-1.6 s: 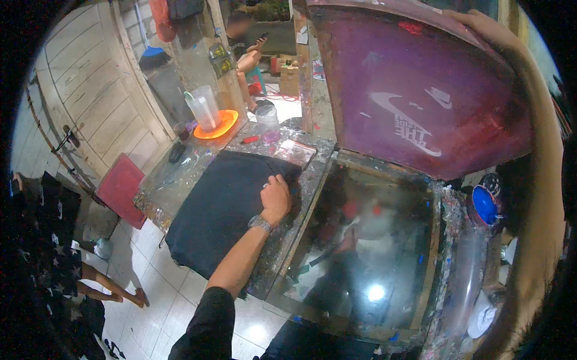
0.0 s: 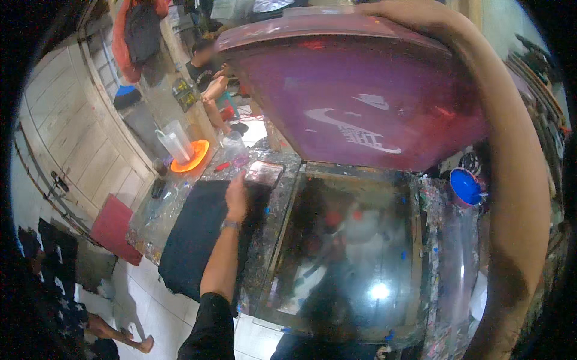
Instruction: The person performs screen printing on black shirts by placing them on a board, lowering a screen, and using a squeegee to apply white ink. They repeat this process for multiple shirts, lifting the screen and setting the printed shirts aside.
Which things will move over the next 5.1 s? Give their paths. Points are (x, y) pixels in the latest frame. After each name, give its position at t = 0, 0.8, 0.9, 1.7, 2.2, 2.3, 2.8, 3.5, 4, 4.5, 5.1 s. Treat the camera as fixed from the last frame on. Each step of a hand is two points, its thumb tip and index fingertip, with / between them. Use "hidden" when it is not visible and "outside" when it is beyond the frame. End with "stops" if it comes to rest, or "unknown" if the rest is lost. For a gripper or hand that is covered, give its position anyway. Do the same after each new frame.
red-framed printing screen: (361, 99) (354, 107) (349, 106) (360, 110) (361, 112) (362, 108) stops
black shirt fabric panel: (209, 234) (277, 241) (277, 242) (318, 233) (339, 262) (340, 264) (334, 270) (333, 271) (337, 267) stops
small stack of black fabric panels: (209, 236) (277, 243) (277, 243) (319, 235) (341, 264) (339, 266) (334, 272) (333, 272) (336, 268) stops
left hand: (237, 186)/(236, 179) (357, 221)/(361, 215) (364, 213)/(365, 203) (306, 275)/(309, 264) (373, 296)/(367, 284) (369, 242)/(366, 238) (367, 226)/(373, 224) (362, 233)/(375, 226) (375, 219)/(379, 211) (375, 216)/(375, 209) (376, 234)/(377, 216)
right hand: (353, 17)/(378, 25) (346, 23)/(372, 31) (351, 25)/(376, 33) (343, 19)/(350, 19) (339, 22)/(347, 26) (340, 24)/(348, 27) (342, 20)/(337, 27) (341, 19)/(344, 22) (347, 17)/(357, 22) (353, 17)/(360, 25) (354, 13)/(360, 20)

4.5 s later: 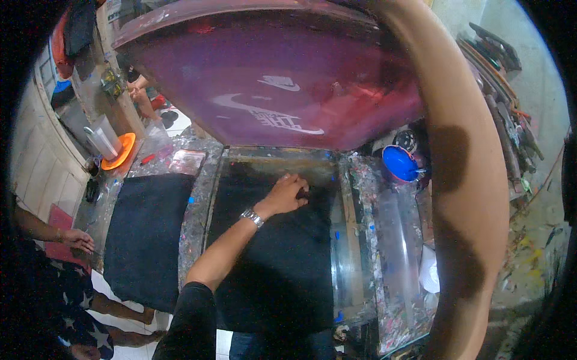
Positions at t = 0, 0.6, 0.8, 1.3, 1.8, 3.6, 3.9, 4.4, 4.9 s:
red-framed printing screen: (272, 81) (275, 79) (274, 78) (281, 82) (270, 138) (283, 122) (269, 113) (280, 251) (277, 247)
wooden squeegee: hidden hidden hidden hidden hidden hidden hidden (272, 274) (281, 206)
black shirt fabric panel: (272, 254) (273, 253) (270, 253) (277, 243) (268, 244) (279, 243) (279, 243) hidden hidden
small stack of black fabric panels: (272, 256) (273, 255) (270, 255) (277, 245) (267, 245) (279, 245) (279, 245) hidden hidden
left hand: (306, 196)/(305, 189) (308, 215)/(308, 196) (301, 215)/(297, 194) (309, 196)/(301, 176) (280, 264)/(275, 236) (298, 238)/(292, 210) (298, 275)/(288, 241) (252, 322)/(251, 311) (253, 322)/(252, 313)
right hand: outside outside outside outside (352, 212)/(350, 172) (273, 3)/(300, 11) (255, 10)/(315, 16) (275, 292)/(284, 273) (281, 209)/(280, 202)

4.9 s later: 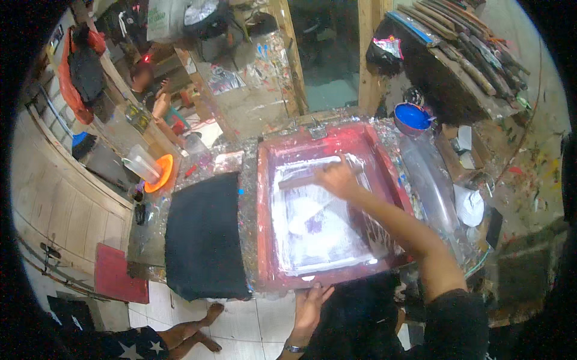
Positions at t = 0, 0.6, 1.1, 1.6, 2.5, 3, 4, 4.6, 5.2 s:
red-framed printing screen: (325, 207) (325, 200) (325, 200) (325, 200) (325, 200) (324, 209) (292, 108) (287, 81) (278, 82)
wooden squeegee: (320, 176) (322, 200) (339, 266) (326, 212) (331, 230) (332, 264) hidden hidden hidden
black shirt fabric panel: (326, 209) (326, 209) (326, 209) (326, 209) (326, 209) (326, 209) (326, 209) (319, 206) (206, 223)
left hand: (317, 282)/(315, 276) (303, 210)/(289, 200) (304, 273)/(296, 264) (310, 220)/(292, 212) (311, 240)/(292, 232) (297, 292)/(262, 260) (277, 206)/(275, 201) (253, 149)/(251, 143) (147, 221)/(139, 213)
right hand: (321, 179)/(319, 174) (350, 197)/(351, 187) (376, 252)/(370, 243) (357, 211)/(357, 199) (370, 230)/(368, 217) (353, 270)/(362, 253) (291, 75)/(329, 62) (277, 10)/(262, 8) (255, 11)/(281, 5)

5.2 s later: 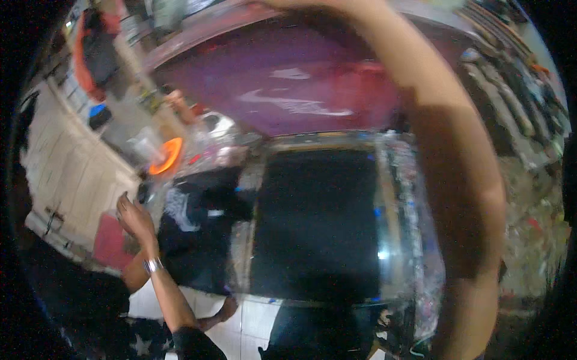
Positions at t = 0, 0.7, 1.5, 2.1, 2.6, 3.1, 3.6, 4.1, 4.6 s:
red-framed printing screen: (288, 76) (325, 189) (320, 217) stops
wooden squeegee: hidden (265, 195) (335, 162) (314, 284) (317, 283) (320, 283) stops
clear plastic cup: hidden hidden hidden hidden (201, 138) (238, 150) (280, 160) (291, 160) (284, 157)
left hand: (139, 205)/(132, 195) (252, 255)/(237, 227) (289, 300)/(289, 291) (268, 318)/(269, 317) (213, 141)/(196, 138) (241, 165)/(225, 140) (276, 176)/(275, 153) (277, 176)/(285, 154) (284, 172)/(269, 146)
right hand: outside (278, 205)/(308, 162) (325, 166)/(329, 154) (331, 290)/(328, 281) (332, 298)/(334, 280) (325, 290)/(328, 280) (318, 290)/(323, 277) stops

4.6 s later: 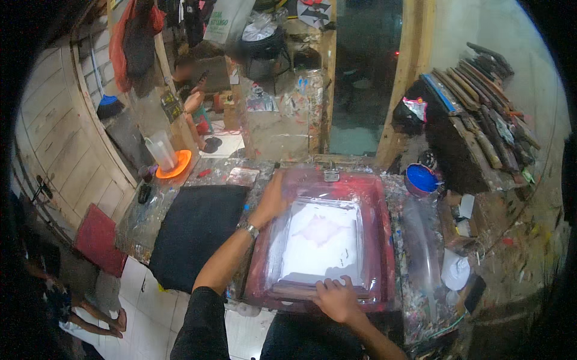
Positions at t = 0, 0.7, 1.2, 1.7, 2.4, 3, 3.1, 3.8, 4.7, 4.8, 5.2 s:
wooden squeegee: (318, 292) (320, 292) (332, 199) (322, 275) (324, 270) (317, 261) (319, 260) (321, 279) (325, 277) (323, 284) (320, 290)
clear plastic cup: (298, 183) (215, 148) (219, 153) stops
left hand: (294, 197)/(284, 172) (227, 161)/(209, 154) (229, 223)/(216, 204) (261, 278)/(251, 267) (258, 282)/(249, 272) (259, 285)/(248, 274) (259, 285)/(249, 273) (261, 288)/(249, 274) (254, 280)/(248, 271) stops
right hand: (315, 300)/(322, 288) (335, 304)/(333, 294) (329, 203)/(332, 196) (315, 279)/(321, 270) (318, 277)/(323, 269) (312, 261)/(317, 251) (312, 257)/(317, 247) (319, 274)/(326, 268) (318, 282)/(323, 272) (315, 285)/(320, 276) (318, 292)/(321, 283)

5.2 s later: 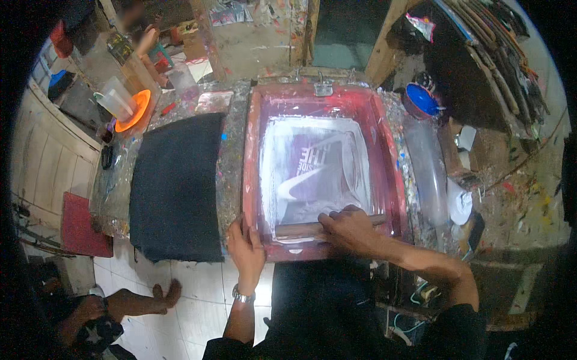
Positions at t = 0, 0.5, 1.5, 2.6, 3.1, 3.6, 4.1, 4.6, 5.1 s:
wooden squeegee: (328, 227) (317, 160) (333, 202) (328, 212) (329, 225) (315, 149) (315, 213) (309, 104) (324, 220)
left hand: (254, 228)/(242, 216) (254, 230)/(242, 218) (259, 231)/(241, 219) (250, 225)/(238, 216) (257, 225)/(246, 219) (255, 230)/(241, 220) (292, 224)/(280, 196) (292, 111)/(282, 98) (297, 225)/(285, 214)
right hand: (326, 229)/(328, 218) (317, 164)/(318, 155) (334, 199)/(340, 188) (322, 221)/(328, 208) (327, 230)/(332, 218) (311, 154)/(313, 143) (309, 219)/(316, 208) (331, 113)/(337, 107) (355, 223)/(362, 215)

